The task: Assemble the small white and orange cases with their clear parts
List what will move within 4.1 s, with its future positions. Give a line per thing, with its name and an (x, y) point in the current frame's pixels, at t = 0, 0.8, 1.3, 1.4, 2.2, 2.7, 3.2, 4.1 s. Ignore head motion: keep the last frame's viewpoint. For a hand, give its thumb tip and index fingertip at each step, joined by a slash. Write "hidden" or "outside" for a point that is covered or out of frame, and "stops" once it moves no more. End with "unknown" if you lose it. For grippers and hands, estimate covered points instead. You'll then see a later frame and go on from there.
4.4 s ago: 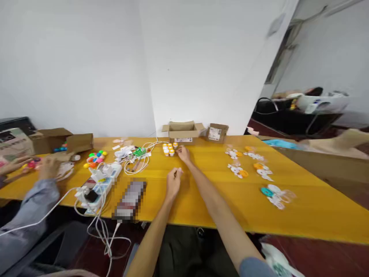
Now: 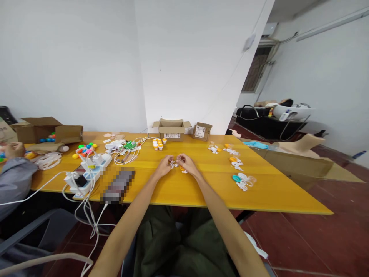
orange round case part: (182, 168) (182, 168) (182, 168) (182, 168) (181, 166) (183, 161) (190, 163) (190, 163)
left hand: (170, 167)/(175, 159) (173, 166)/(176, 166) (175, 163)/(174, 164) (175, 162)/(174, 163) (172, 159)/(172, 159) (173, 159)/(172, 159) (176, 165)/(177, 166) (170, 164)/(174, 163)
right hand: (175, 161)/(175, 159) (176, 159)/(176, 159) (184, 157)/(185, 158) (184, 157)/(184, 158) (180, 168)/(179, 167) (183, 164)/(182, 164) (189, 163)/(187, 164) (189, 169)/(186, 171)

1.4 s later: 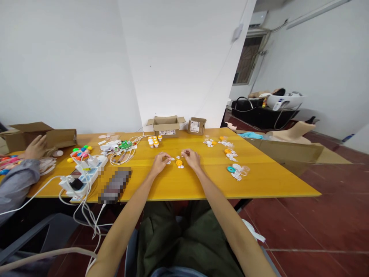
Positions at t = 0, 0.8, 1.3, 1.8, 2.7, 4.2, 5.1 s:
white round case base: (168, 162) (169, 161) (169, 161) (168, 161) (166, 160) (164, 162) (177, 169)
orange round case part: (179, 162) (177, 162) (179, 157) (186, 158) stops
left hand: (171, 159)/(170, 160) (169, 156)/(168, 156) (169, 156)/(168, 155) (173, 162)/(173, 162) (167, 161)/(170, 160) (165, 165)/(165, 160) (178, 172)/(181, 168)
right hand: (180, 153)/(181, 154) (177, 164)/(176, 163) (179, 160)/(178, 160) (186, 159)/(184, 160) (185, 164)/(182, 166) (176, 168)/(175, 171) (183, 160)/(181, 164)

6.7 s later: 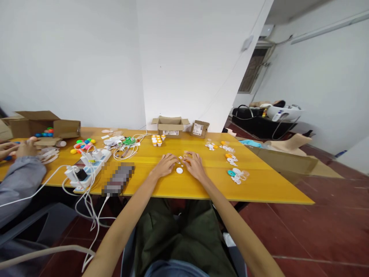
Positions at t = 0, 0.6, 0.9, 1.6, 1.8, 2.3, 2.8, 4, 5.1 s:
left hand: (172, 164)/(180, 164) (171, 163)/(176, 160) (170, 163)/(175, 160) (179, 173)/(179, 170) (178, 171)/(179, 168) (170, 164)/(176, 160) (170, 164)/(175, 164) (179, 170)/(179, 168) (179, 170)/(179, 169)
right hand: (183, 161)/(181, 162) (184, 163)/(180, 165) (190, 165)/(182, 164) (189, 170)/(182, 168) (187, 168)/(182, 166) (182, 165)/(181, 166) stops

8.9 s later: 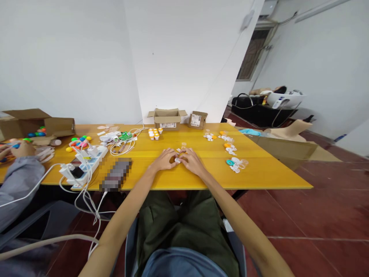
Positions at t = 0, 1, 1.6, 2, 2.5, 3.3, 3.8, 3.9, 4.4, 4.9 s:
left hand: (178, 162)/(177, 161) (178, 163)/(178, 161) (179, 163)/(177, 161) (179, 163)/(178, 161) (178, 163)/(178, 161) (168, 155)/(172, 155) (171, 156)/(173, 158) (172, 157)/(173, 157) (177, 158)/(176, 161) (177, 159)/(177, 162)

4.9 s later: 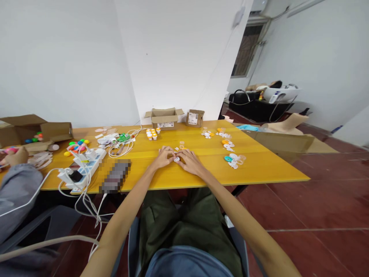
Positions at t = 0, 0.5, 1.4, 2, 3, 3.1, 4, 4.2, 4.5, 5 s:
right hand: (174, 161)/(173, 159) (174, 161)/(174, 159) (175, 161)/(174, 159) (175, 161)/(174, 160) (176, 159)/(174, 157) (181, 155)/(177, 154) (184, 157)/(179, 159) (183, 156)/(178, 157) (179, 156)/(176, 159) (178, 157)/(174, 159)

